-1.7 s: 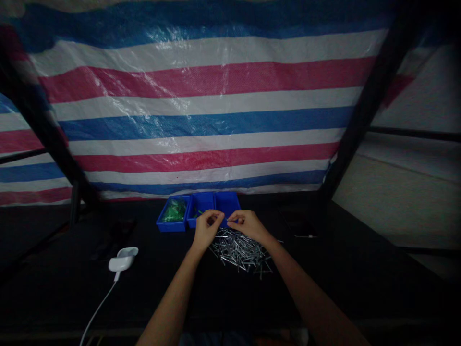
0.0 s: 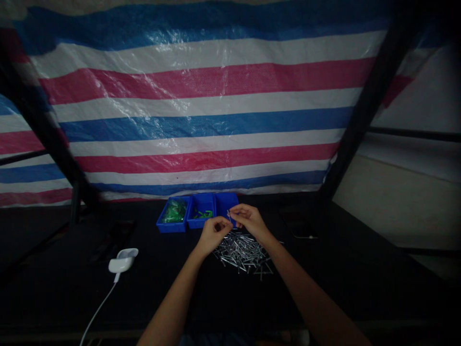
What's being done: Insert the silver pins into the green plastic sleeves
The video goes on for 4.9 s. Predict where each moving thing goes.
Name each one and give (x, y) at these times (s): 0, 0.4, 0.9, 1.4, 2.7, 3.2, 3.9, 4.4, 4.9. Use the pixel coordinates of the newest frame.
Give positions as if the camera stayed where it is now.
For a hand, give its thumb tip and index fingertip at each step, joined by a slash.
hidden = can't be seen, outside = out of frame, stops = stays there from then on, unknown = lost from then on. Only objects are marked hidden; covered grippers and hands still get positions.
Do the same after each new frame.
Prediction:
left hand: (233, 225)/(233, 228) (232, 226)/(232, 228) (226, 219)/(224, 220) (221, 214)/(221, 212) (222, 215)/(221, 213) (221, 215)/(221, 213) (221, 214)/(221, 213) stops
right hand: (231, 215)/(230, 212) (231, 215)/(229, 211) (231, 214)/(231, 213) (225, 225)/(225, 225) (237, 216)/(237, 218) (253, 217)/(254, 219) (271, 244)/(270, 241) (270, 241)/(268, 241) (250, 222)/(252, 224)

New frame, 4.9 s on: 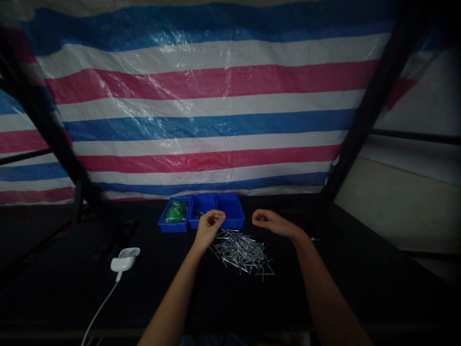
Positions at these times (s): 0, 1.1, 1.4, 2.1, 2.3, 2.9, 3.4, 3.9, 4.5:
silver pin: hidden (228, 220) (223, 220) (224, 222) (225, 224) (234, 216) (236, 216) (233, 216) (229, 224)
left hand: (227, 216)/(226, 216) (228, 217)/(227, 222) (220, 211)/(218, 219) (222, 213)/(220, 220) (225, 214)/(223, 221) (235, 221)/(233, 229) (238, 225)/(236, 231) (230, 218)/(229, 220) (228, 217)/(231, 217)
right hand: (252, 223)/(254, 224) (228, 223)/(230, 220) (228, 225)/(227, 228) (226, 229)/(226, 232) (225, 230)/(225, 232) (235, 214)/(231, 211) (238, 211)/(234, 209) (237, 218)/(238, 218) (229, 235)/(231, 231)

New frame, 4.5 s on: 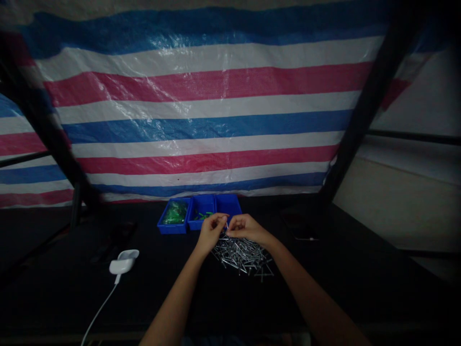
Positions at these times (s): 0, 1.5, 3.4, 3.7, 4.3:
silver pin: (227, 225) (228, 216) hidden hidden hidden
right hand: (227, 236)/(230, 232) (235, 215)/(234, 215) (247, 225)/(241, 219) (237, 232)/(236, 231) (237, 231)/(237, 233)

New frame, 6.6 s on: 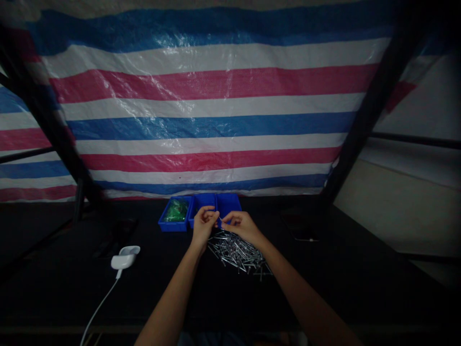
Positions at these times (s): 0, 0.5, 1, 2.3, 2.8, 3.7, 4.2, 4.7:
silver pin: (220, 219) (219, 221) (221, 221) (230, 215) (231, 217) hidden hidden hidden
left hand: (221, 213)/(215, 209) (222, 214)/(219, 211) (220, 211)/(220, 211) (233, 223)/(227, 220) (231, 222)/(227, 218) (226, 219)/(226, 217) (150, 214)/(141, 206) (131, 230)/(116, 224)
right hand: (222, 225)/(222, 224) (221, 229)/(227, 222) (222, 227)/(228, 222) (232, 210)/(232, 206) (234, 211)/(232, 208) (234, 216)/(231, 214) (227, 240)/(228, 235) (227, 239)/(227, 236)

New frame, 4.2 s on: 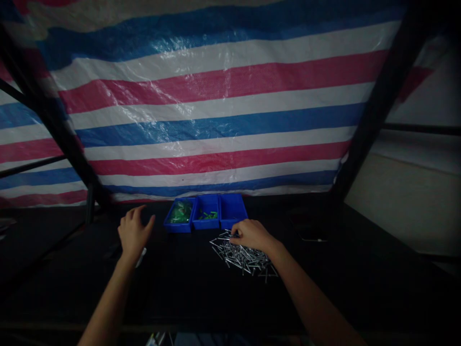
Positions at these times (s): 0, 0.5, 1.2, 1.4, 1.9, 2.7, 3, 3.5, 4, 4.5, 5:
silver pin: hidden hidden (226, 238) (228, 231) (235, 216) (232, 218) (230, 217) (225, 219) (225, 223) (228, 222) (231, 217)
left hand: (154, 217)/(146, 208) (138, 232)/(124, 226) (169, 201)/(163, 193) (207, 201)/(205, 195) (232, 224)/(233, 223) (231, 224)/(233, 224) (229, 221)/(230, 220) (224, 216)/(224, 213) (228, 219)/(226, 214) (229, 219)/(228, 216) (231, 219)/(230, 221)
right hand: (231, 241)/(232, 236) (231, 240)/(232, 237) (231, 239)/(231, 238) (231, 233)/(231, 234) (236, 213)/(235, 214) (232, 216)/(232, 216) (233, 217)/(231, 216) (231, 223)/(229, 223) (227, 228)/(227, 230) (228, 227)/(229, 228) (231, 218)/(230, 217)

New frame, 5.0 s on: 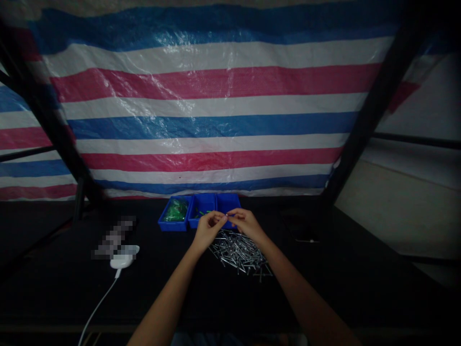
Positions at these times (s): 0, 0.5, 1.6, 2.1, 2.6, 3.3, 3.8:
left hand: (228, 218)/(227, 220) (231, 224)/(231, 222) (215, 219)/(215, 214) (136, 226)/(126, 216) unknown
right hand: (227, 217)/(226, 216) (233, 211)/(228, 209) (235, 209)/(233, 211) (235, 216)/(232, 217) (234, 216)/(231, 216) (221, 233)/(218, 232) (213, 242)/(207, 235)

